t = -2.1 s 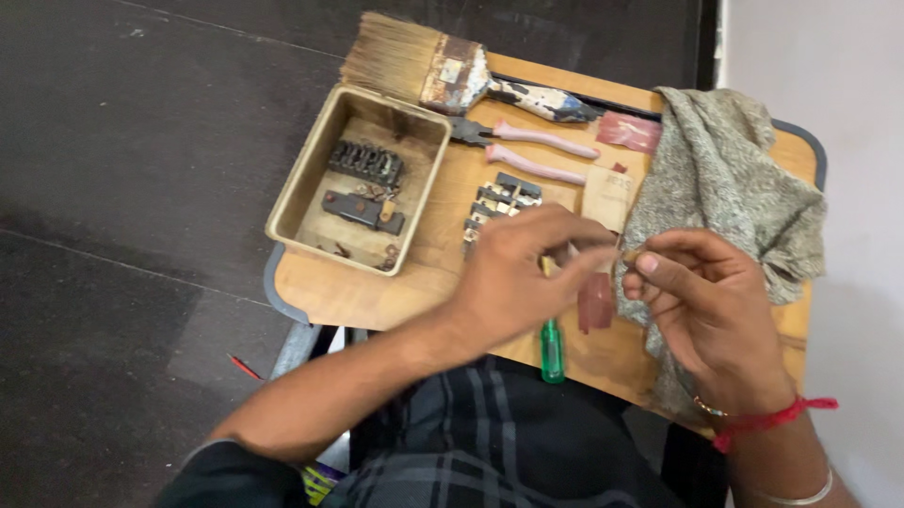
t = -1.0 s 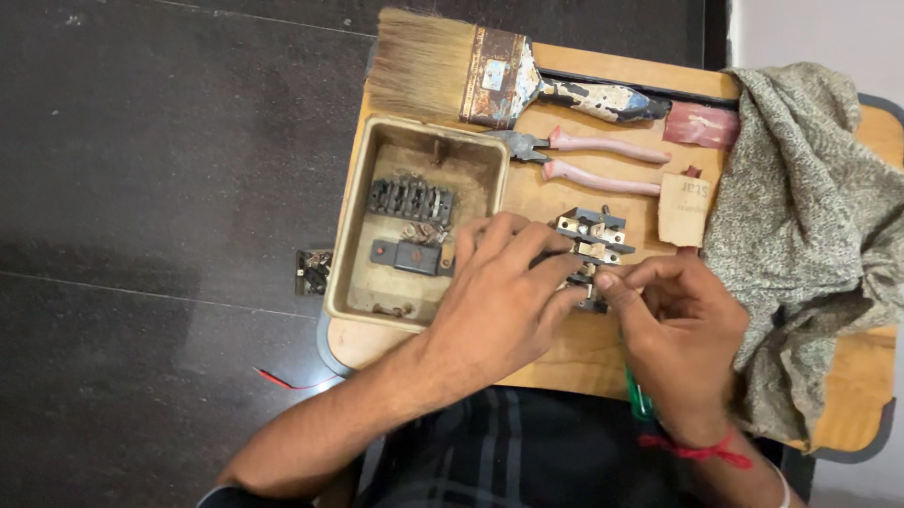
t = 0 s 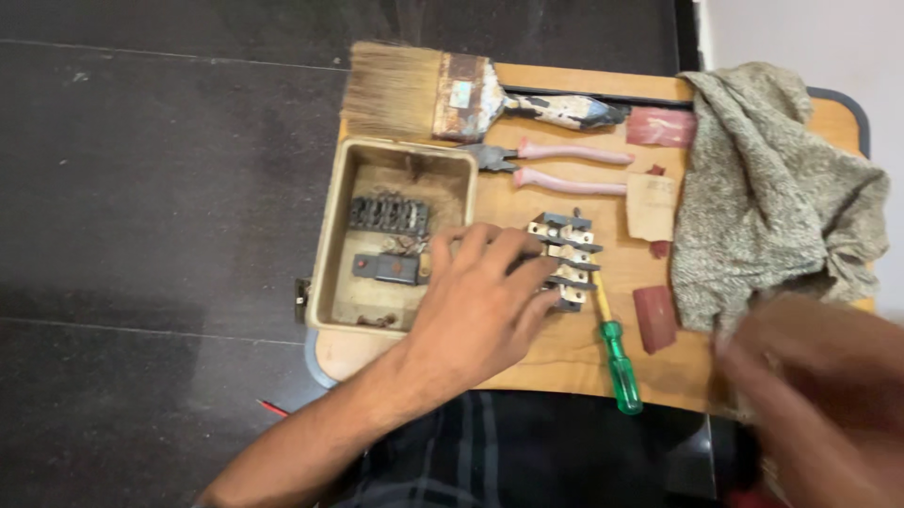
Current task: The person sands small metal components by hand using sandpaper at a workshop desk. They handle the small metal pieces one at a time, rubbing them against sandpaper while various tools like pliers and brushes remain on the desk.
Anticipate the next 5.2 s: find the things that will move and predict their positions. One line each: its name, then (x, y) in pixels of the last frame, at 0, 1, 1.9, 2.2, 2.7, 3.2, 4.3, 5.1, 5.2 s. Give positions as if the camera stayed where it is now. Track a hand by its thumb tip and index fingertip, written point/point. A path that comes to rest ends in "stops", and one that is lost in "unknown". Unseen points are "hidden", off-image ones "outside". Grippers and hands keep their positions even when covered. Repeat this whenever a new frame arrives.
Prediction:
black contactor block with metal terminals: (561, 261) (589, 252) (551, 225) (556, 162) (528, 251) (521, 250) (516, 244) stops
gray speckled cloth: (770, 198) (770, 198) (822, 196) (855, 182) (845, 150) (900, 176) stops
sandpaper piece with beige printed backing: (650, 206) (650, 206) (650, 206) (650, 206) (650, 206) (704, 150) hidden (694, 162) (694, 162)
folded dark red sandpaper strip: (660, 248) (660, 248) (660, 248) (660, 248) (660, 248) (669, 157) (660, 235) (725, 204) (725, 204)
small metal contact strip: (568, 274) (568, 274) (541, 232) (546, 168) (524, 254) (518, 253) stops
small brass contact strip: hidden hidden hidden hidden hidden (618, 187) (632, 197) (699, 176) (715, 162)
left hand: (552, 303)/(555, 266) (572, 299)/(570, 245) (541, 280)/(535, 169) (552, 232)/(530, 83) (521, 298)/(526, 198) (520, 303)/(518, 208) (516, 315)/(449, 192) (613, 312)/(580, 241) (647, 342)/(641, 310)
right hand: (643, 302)/(651, 284) (767, 304)/(782, 281) (741, 273)/(722, 229) (846, 250)/(830, 230) (761, 217)/(780, 206) (692, 173)/(702, 150) (629, 208)/(640, 190) (712, 181)/(713, 173) (729, 173)/(729, 165)

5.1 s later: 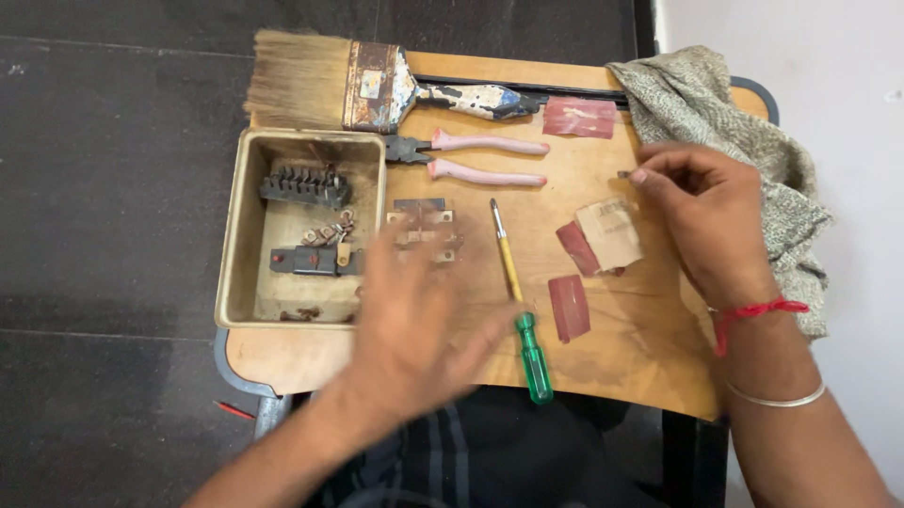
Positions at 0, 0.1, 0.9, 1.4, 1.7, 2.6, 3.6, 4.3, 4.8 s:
red sandpaper piece: (568, 308) (568, 308) (566, 286) (581, 291) (598, 290) (606, 299) (599, 287) stops
small brass contact strip: (626, 175) (640, 162) (599, 234) (628, 255) (626, 282) (628, 289) (603, 282) (658, 278) (655, 280)
left hand: (518, 314)/(478, 242) (555, 345)/(548, 312) (558, 322)/(573, 296) (574, 319)/(592, 250) (592, 330)/(606, 247) (594, 290)/(588, 290) (575, 292)/(590, 275) (589, 320)/(582, 280) (589, 318)/(585, 275)
right hand: (637, 180)/(638, 173) (652, 173)/(653, 165) (611, 237)/(616, 228) (642, 260)/(644, 254) (639, 286)/(641, 284) (643, 298)/(666, 296) (608, 295)/(622, 292) (676, 286)/(672, 283) (659, 292)/(697, 291)

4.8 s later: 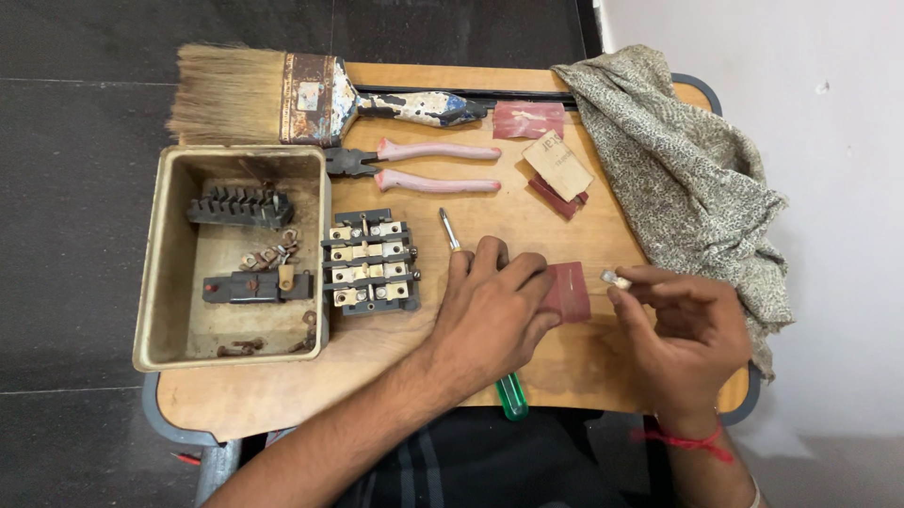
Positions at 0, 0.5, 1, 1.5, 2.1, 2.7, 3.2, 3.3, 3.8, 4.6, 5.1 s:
red sandpaper piece: (564, 292) (559, 284) (559, 288) (550, 295) (549, 299) (549, 300) (548, 292) (548, 300) (550, 292) (546, 304) (550, 305)
small brass contact strip: (616, 279) (560, 285) (556, 290) hidden hidden hidden hidden hidden hidden hidden hidden
left hand: (556, 324)/(548, 280) (545, 322)/(548, 271) (544, 324)/(535, 296) (536, 326)/(536, 300) (534, 330)/(532, 305) (529, 329)/(532, 306) (532, 325)/(539, 287) (528, 329)/(531, 301) (531, 328)/(544, 285) stops
right hand: (620, 291)/(656, 287) (564, 300)/(571, 285) (575, 297)/(583, 273) (557, 319)/(553, 307) (560, 314)/(556, 300) (558, 314)/(554, 303) (555, 331)/(552, 323) (563, 318)/(560, 307) (555, 333)/(556, 324) (559, 316)/(564, 308) (558, 308)/(570, 304)

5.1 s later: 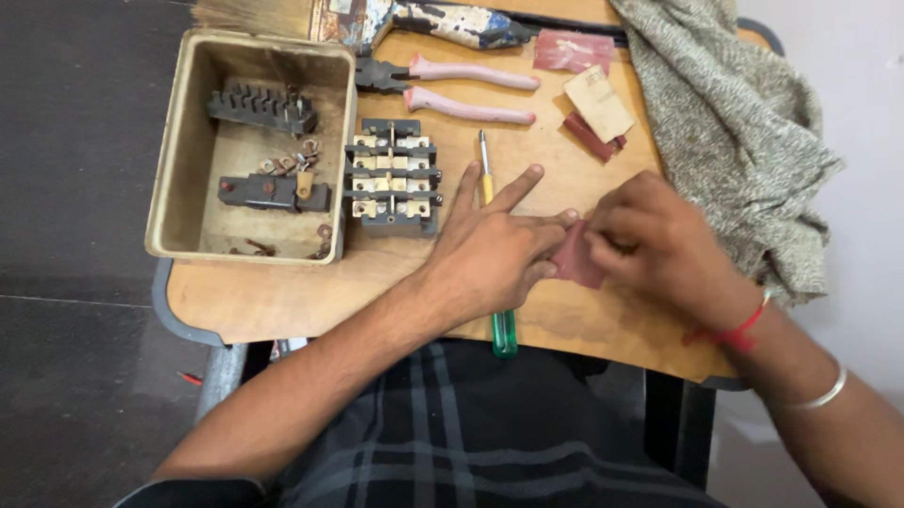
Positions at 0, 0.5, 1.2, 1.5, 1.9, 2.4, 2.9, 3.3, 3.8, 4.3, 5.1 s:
small brass contact strip: hidden hidden hidden hidden hidden hidden hidden hidden (626, 241) (693, 246) hidden
right hand: (586, 260)/(599, 255) (585, 264)/(591, 254) (588, 262)/(597, 251) (590, 262)/(599, 258) (576, 278)/(583, 268) (580, 278)/(589, 271) (586, 271)/(596, 259) (621, 244)/(629, 233) (643, 262)/(644, 247) (725, 244)/(697, 258) (585, 261)/(590, 247)

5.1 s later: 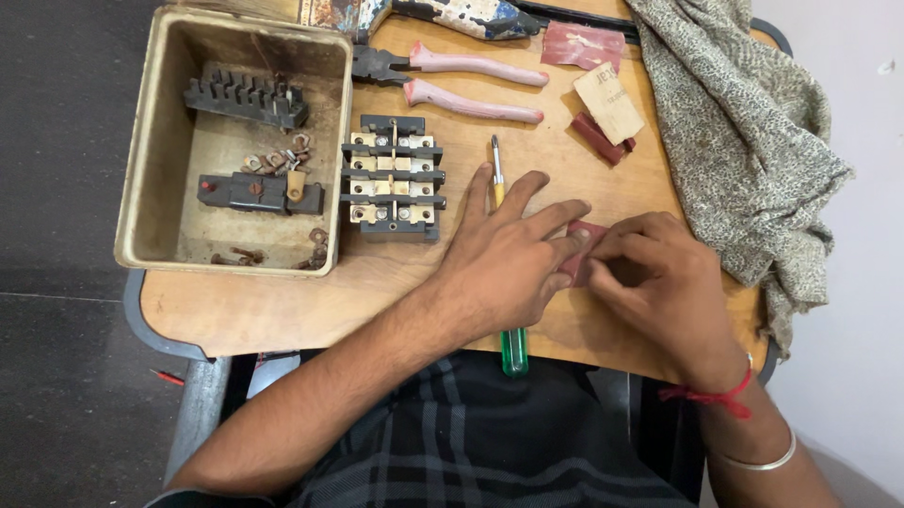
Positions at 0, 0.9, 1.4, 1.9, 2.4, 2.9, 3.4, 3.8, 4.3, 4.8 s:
right hand: (594, 265)/(599, 250) (599, 264)/(600, 253) (600, 270)/(603, 255) (598, 275)/(601, 261) (597, 286)/(603, 276) (593, 294)/(599, 283) (620, 278)/(622, 263) (603, 298)/(596, 277) (593, 293)/(602, 287) (599, 274)/(610, 270)

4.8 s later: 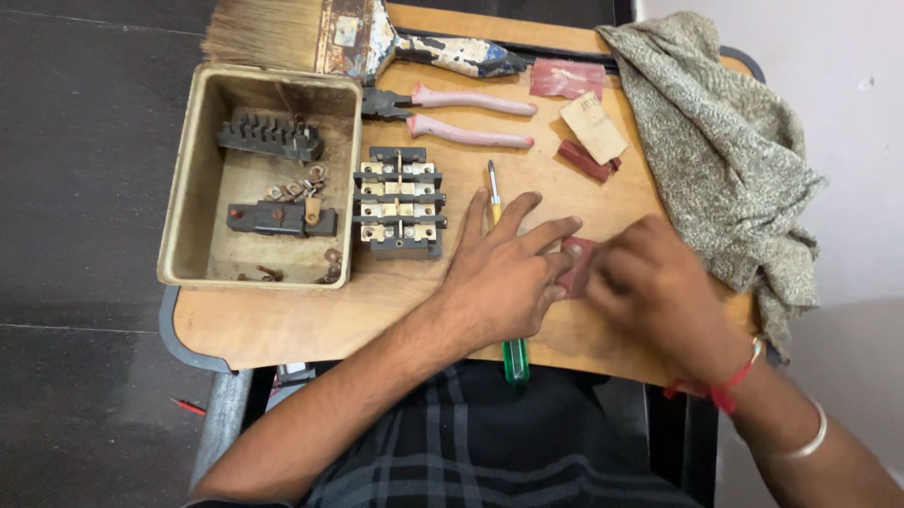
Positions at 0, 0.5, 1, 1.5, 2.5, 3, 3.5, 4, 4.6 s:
red sandpaper piece: (579, 267) (581, 268) (580, 263) (583, 261) (582, 262) (579, 268) (591, 273) stops
small brass contact strip: hidden hidden hidden hidden hidden hidden (697, 251) (702, 258) (609, 251)
left hand: (554, 298)/(566, 257) (558, 298)/(572, 259) (558, 297)/(572, 256) (553, 301)/(571, 255) (553, 303)/(572, 258) (556, 299)/(571, 260) (557, 299)/(574, 263) (587, 295)/(598, 251) (595, 262)/(596, 247)
right hand: (592, 283)/(602, 278) (594, 277)/(595, 268) (587, 292)/(589, 290) (594, 289)/(594, 283) (591, 293)/(589, 285) (598, 297)/(600, 290) (713, 252)/(699, 262) (739, 255)/(724, 275) (631, 242)/(613, 248)

